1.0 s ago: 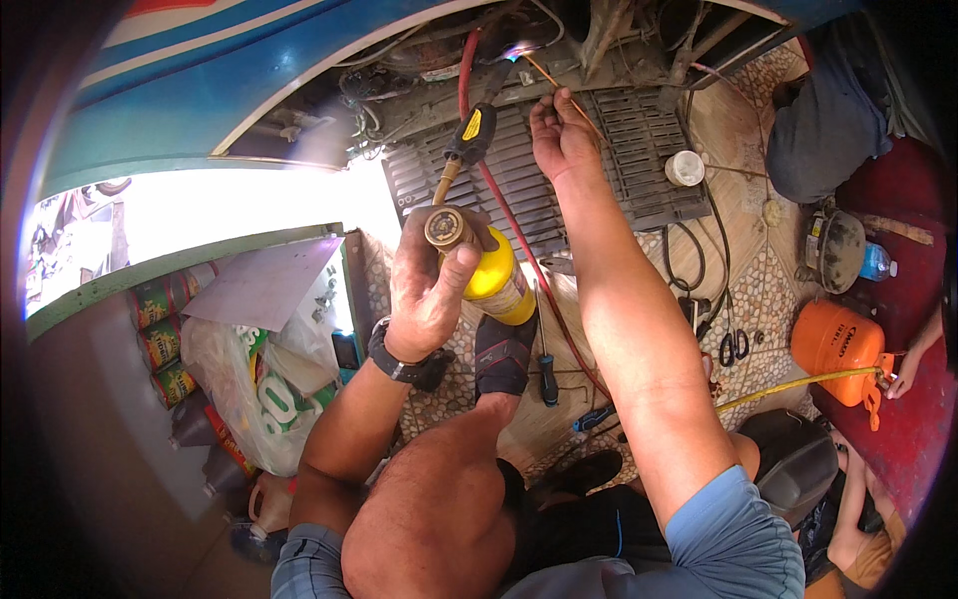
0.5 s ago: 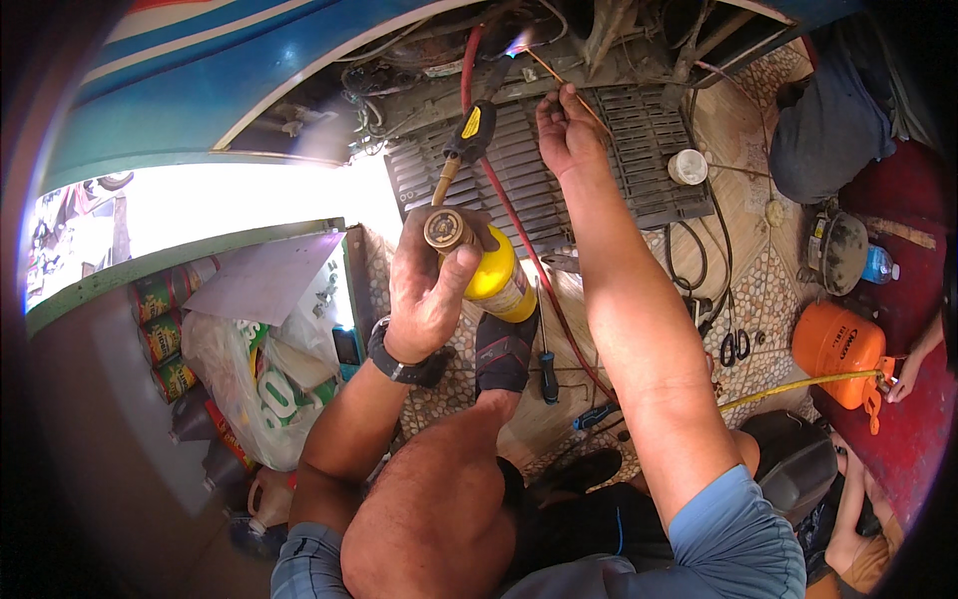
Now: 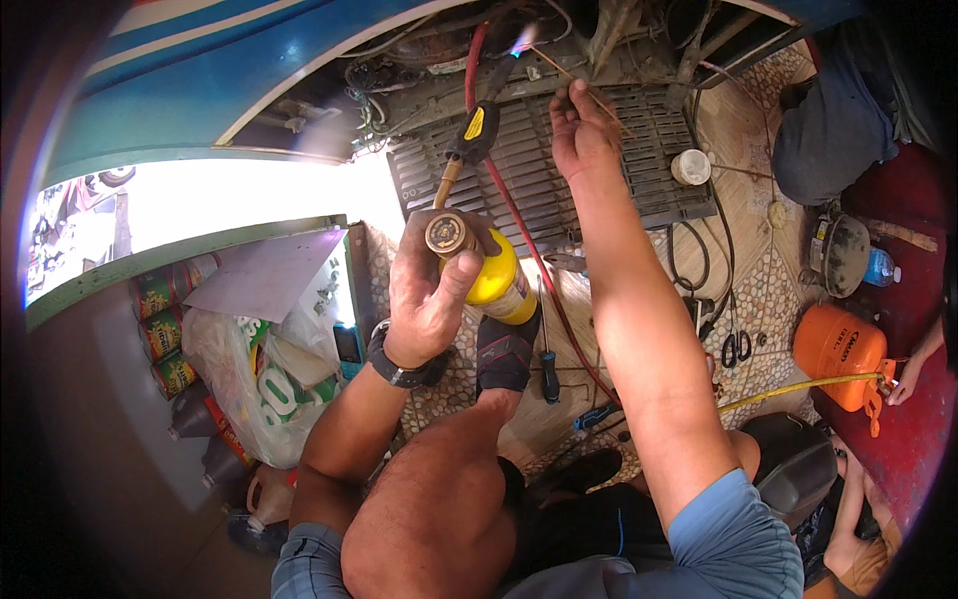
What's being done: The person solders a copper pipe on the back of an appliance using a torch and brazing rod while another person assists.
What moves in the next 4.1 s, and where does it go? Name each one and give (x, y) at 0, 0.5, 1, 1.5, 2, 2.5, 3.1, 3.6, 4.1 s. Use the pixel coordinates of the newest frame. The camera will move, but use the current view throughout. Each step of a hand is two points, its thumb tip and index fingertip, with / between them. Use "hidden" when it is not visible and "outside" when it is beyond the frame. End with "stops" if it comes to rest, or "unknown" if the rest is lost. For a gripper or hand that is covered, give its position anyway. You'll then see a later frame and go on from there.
gas torch with yellow cylinder: (477, 244) (481, 244) (483, 245) (482, 247) (480, 249) (483, 304) (670, 464) (785, 524) (823, 554)
thin copper brazing rod: (579, 88) (598, 88) (603, 83) (593, 68) (591, 67) (589, 283) (585, 506) (675, 529) hidden
left hand: (474, 260)/(470, 224) (477, 260)/(473, 225) (479, 261)/(475, 225) (480, 264)/(476, 224) (479, 266)/(478, 228) (492, 334)/(481, 281) (653, 536)/(689, 471) (751, 572)/(799, 521) (780, 580)/(807, 576)
right hand: (579, 80)/(586, 84) (574, 73)/(592, 78) (576, 67)/(594, 72) (553, 55)/(563, 50) (555, 58)/(562, 53) (580, 279)/(588, 266) (549, 469)/(600, 401) (664, 497)/(726, 463) (755, 518)/(792, 515)

